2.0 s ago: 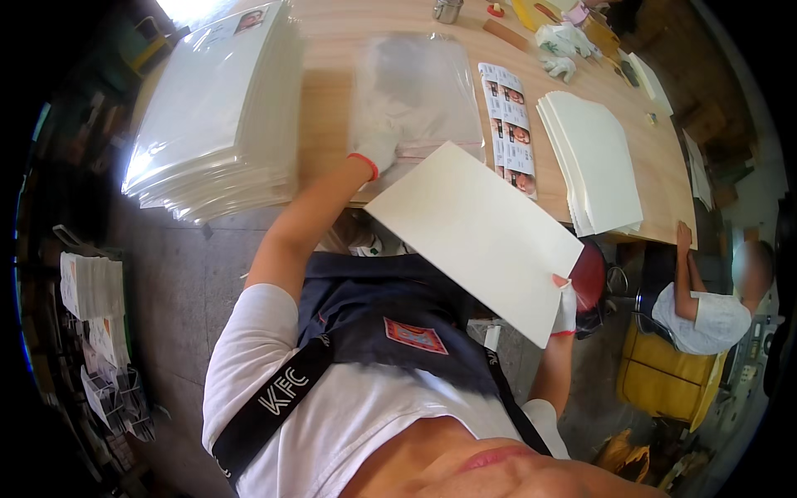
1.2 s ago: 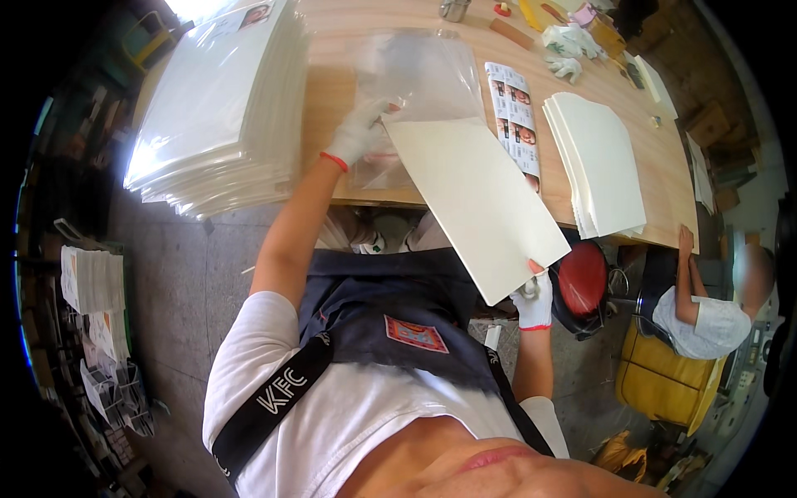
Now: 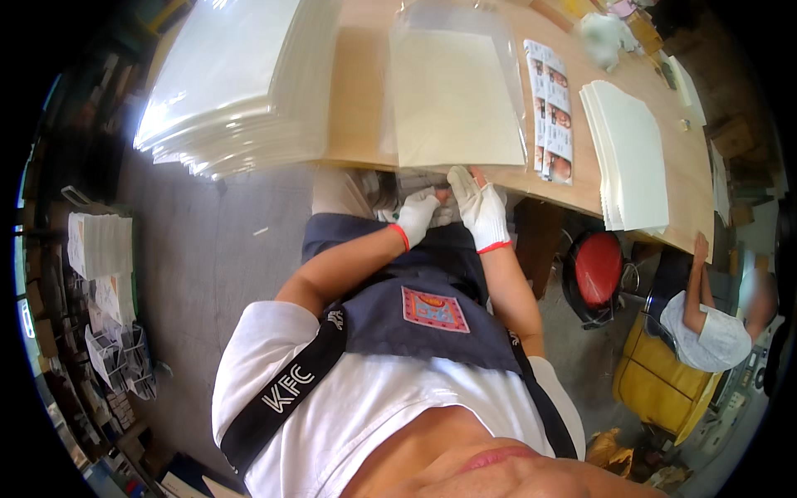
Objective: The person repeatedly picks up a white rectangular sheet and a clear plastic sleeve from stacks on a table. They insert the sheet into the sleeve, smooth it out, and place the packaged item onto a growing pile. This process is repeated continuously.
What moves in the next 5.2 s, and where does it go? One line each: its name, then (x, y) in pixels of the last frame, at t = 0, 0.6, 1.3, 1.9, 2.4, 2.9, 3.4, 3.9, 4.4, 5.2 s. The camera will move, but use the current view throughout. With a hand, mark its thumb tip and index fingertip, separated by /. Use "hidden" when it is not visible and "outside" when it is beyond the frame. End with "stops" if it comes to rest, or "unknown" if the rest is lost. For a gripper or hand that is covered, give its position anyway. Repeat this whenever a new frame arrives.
white rectangular sheet: (455, 100) (451, 100) (451, 100) (438, 125) (438, 114) (438, 114) (438, 114) (438, 114) (438, 114) (433, 128)
clear plastic sleeve: (455, 100) (455, 100) (444, 105) (434, 125) (438, 114) (438, 114) (438, 114) (438, 114) (438, 114) (433, 128)
portrait sticker label: (559, 154) (559, 154) (559, 154) (559, 154) (558, 151) (568, 152) (571, 146) (617, 80) (459, 46) (460, 59)
left hand: (440, 194)/(446, 193) (389, 184)/(396, 191) (386, 181)/(393, 176) (346, 174)/(343, 171) (493, 177)/(493, 172) (519, 169)/(518, 171) (529, 165)/(530, 168) (523, 167)/(525, 171) (446, 110)/(448, 101) (440, 93)/(436, 67)
right hand: (484, 175)/(470, 164) (401, 195)/(408, 188) (511, 211)/(515, 195) (502, 179)/(510, 182) (548, 172)/(547, 162) (535, 180)/(535, 169) (543, 165)/(540, 168) (624, 68)/(631, 69) (483, 79)/(482, 63) (500, 105)/(500, 96)

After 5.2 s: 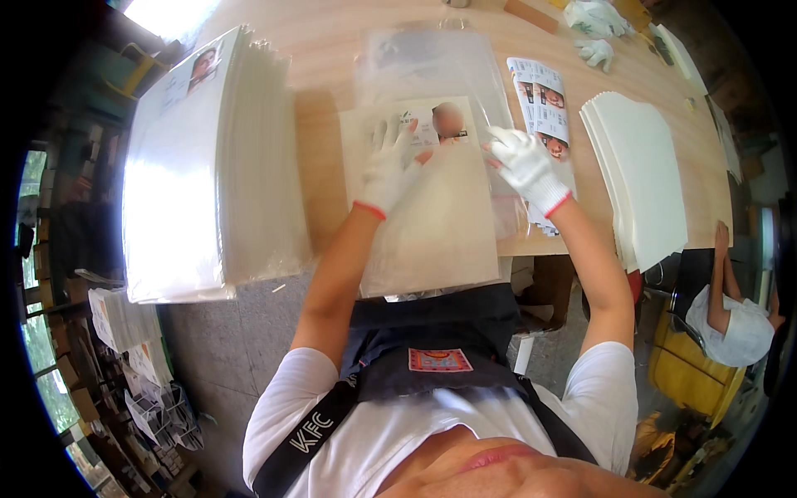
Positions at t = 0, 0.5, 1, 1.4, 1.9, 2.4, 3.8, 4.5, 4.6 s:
white rectangular sheet: (423, 199) (420, 187) (160, 188) (169, 192) stops
clear plastic sleeve: (423, 199) (420, 187) (160, 188) (169, 192) stops
portrait sticker label: (436, 123) (182, 84) stops
white rectangular sheet: (641, 177) (641, 177) (641, 177) (641, 177) (645, 179) (656, 161) (502, 261) (515, 264) (517, 259)
clear plastic sleeve: hidden (444, 134) (444, 134) (444, 134) (444, 134) (444, 134) (442, 124) (437, 122) (433, 117)
left hand: (424, 155)/(414, 124) (366, 256)/(362, 258) (116, 281)/(112, 260) (164, 298)/(157, 285) (402, 273)/(409, 250) (435, 187)/(434, 161) (378, 201)/(380, 191) (404, 193)/(405, 176) (402, 187)/(402, 170)
right hand: (494, 159)/(492, 147) (505, 254)/(496, 263) (271, 214)/(283, 222) (408, 224)/(396, 229) (650, 253)/(641, 259) (677, 224)/(675, 221) (577, 334)/(569, 307) (598, 328)/(586, 298) (602, 325)/(590, 295)

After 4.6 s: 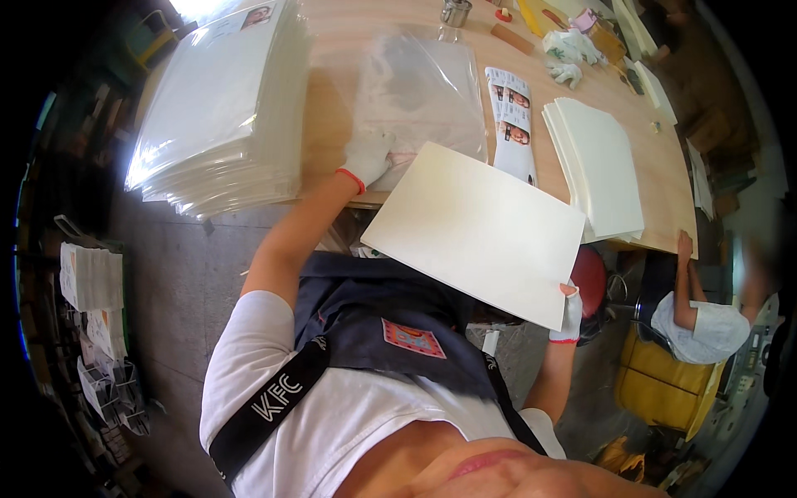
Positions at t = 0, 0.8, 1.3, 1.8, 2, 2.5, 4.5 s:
white rectangular sheet: (481, 230) (476, 193) (462, 200) (456, 206) (448, 214) (415, 148) (399, 152)
clear plastic sleeve: (418, 100) (408, 89) (410, 100) (400, 101) (396, 106) (417, 145) (399, 155)
left hand: (384, 156)/(387, 142) (370, 141)/(382, 130) (360, 152)/(364, 141) (417, 151)/(414, 137) (427, 171)/(428, 157) (415, 242)/(422, 235) (337, 229)/(341, 234)
right hand: (564, 286)/(551, 263) (528, 260)/(517, 251) (508, 273)/(503, 252) (487, 288)/(480, 272) (475, 293)/(471, 278) (426, 214)/(417, 211) (543, 229)/(541, 233)

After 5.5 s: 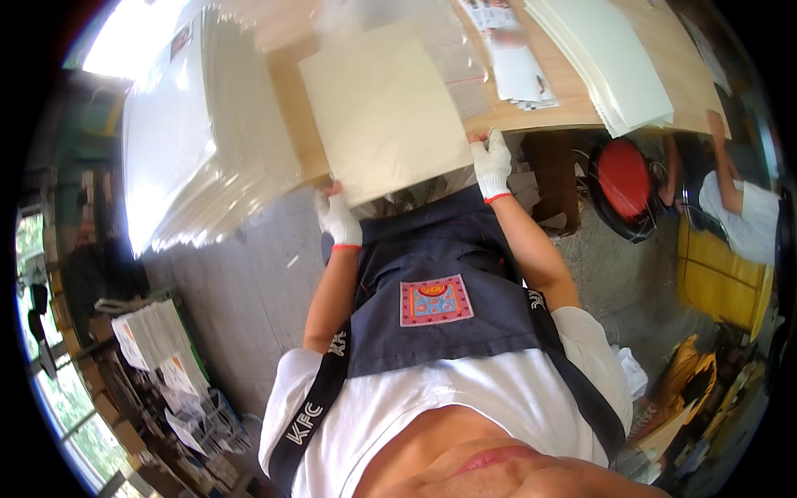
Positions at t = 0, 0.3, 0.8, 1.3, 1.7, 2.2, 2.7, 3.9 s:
portrait sticker label: (504, 30) (504, 30) (504, 30) (520, 64) (516, 27) outside (368, 35) (173, 44)
white label backing strip: (509, 47) (511, 47) (511, 76) (518, 85) (515, 86) (527, 55) stops
left hand: (335, 185)/(332, 190) (320, 178)/(319, 174) (482, 100)/(487, 103) (498, 94)/(499, 90) (488, 88)/(489, 71) (487, 84)/(490, 68) (386, 77)/(385, 63) (337, 172)/(324, 173)
right hand: (470, 137)/(481, 143) (510, 102)/(514, 80) (518, 139)/(517, 127) (512, 92)/(513, 87) (532, 54)/(526, 55) outside (421, 54)/(408, 42) (474, 157)/(469, 163)

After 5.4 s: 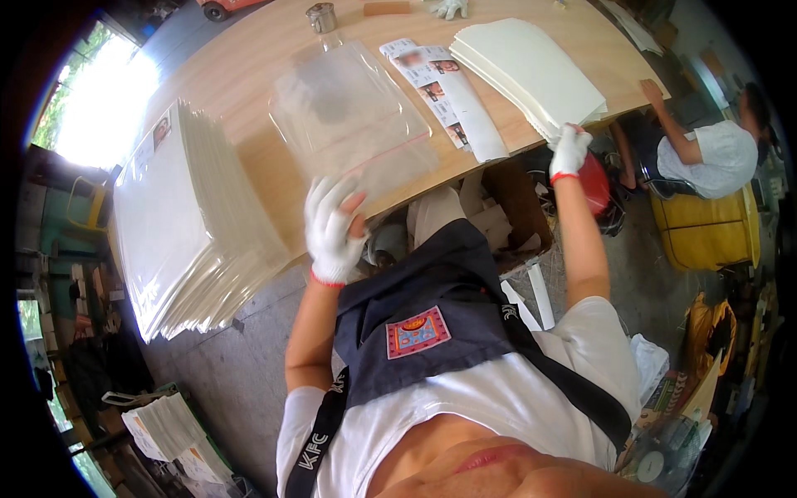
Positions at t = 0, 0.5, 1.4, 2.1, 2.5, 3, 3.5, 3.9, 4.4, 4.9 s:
white rectangular sheet: (536, 72) (537, 70) (466, 206) (441, 186) (420, 192) (372, 158) (358, 155) (358, 155) (358, 155) (357, 178)
clear plastic sleeve: (352, 124) (352, 124) (348, 110) (343, 116) (330, 131) (374, 153) (360, 151) (363, 155) (360, 159) (357, 178)
left hand: (365, 208)/(361, 190) (364, 180)/(358, 155) (350, 170)/(348, 165) (322, 188)/(327, 171) (360, 164)/(350, 155) (415, 224)/(416, 217) (365, 249)/(367, 245) (357, 255)/(364, 256) (357, 251)/(356, 247) (330, 250)/(329, 257)
right hand: (567, 125)/(567, 129) (583, 110)/(579, 114) (562, 186)/(539, 177) (515, 216)/(501, 206) (500, 224)/(484, 217) (425, 205)/(411, 208) (384, 247)/(383, 241) (415, 221)/(412, 222) (498, 215)/(495, 200) (437, 184)/(444, 180)

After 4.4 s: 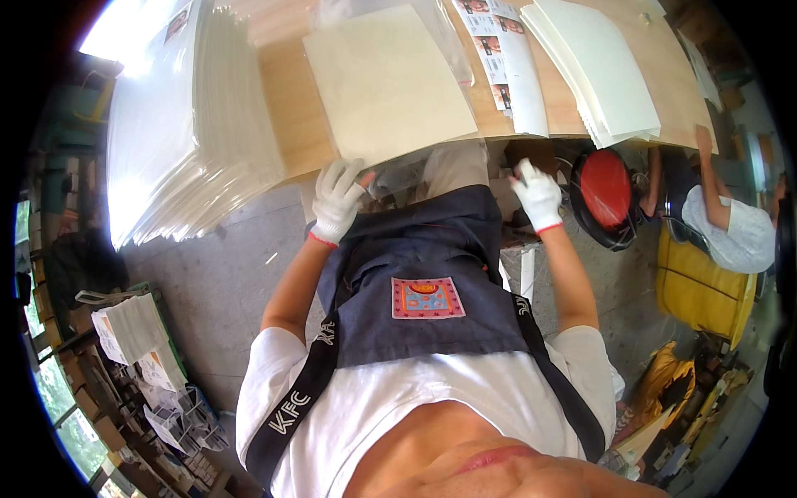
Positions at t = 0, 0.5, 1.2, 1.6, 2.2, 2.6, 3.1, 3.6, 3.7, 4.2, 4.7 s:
white rectangular sheet: (389, 87) (380, 108) stops
clear plastic sleeve: (389, 90) (379, 108) stops
portrait sticker label: (506, 19) (506, 19) (506, 19) (520, 89) (544, 165) (615, 145) (411, 17) (380, 43) stops
white label backing strip: (522, 67) (522, 67) (526, 100) (528, 156) (545, 207) (542, 182) (520, 209) (520, 209) (520, 209) hidden hidden
left hand: (359, 185)/(358, 181) (330, 176)/(327, 183) (492, 146)/(493, 140) (511, 133)/(507, 128) (540, 188)/(546, 177) (514, 182)/(530, 174) (460, 137)/(467, 121) (381, 59)/(371, 45) (385, 63)/(368, 45) (384, 66)/(368, 43) (346, 194)/(328, 182)
right hand: (515, 191)/(517, 175) (463, 139)/(472, 137) (561, 171)/(559, 157) (555, 235)/(551, 219) (573, 173)/(565, 172) (649, 143)/(645, 143) (457, 44)/(454, 27) (424, 54)/(416, 46) (424, 56)/(419, 50) (384, 57)/(387, 37) (482, 150)/(493, 159)

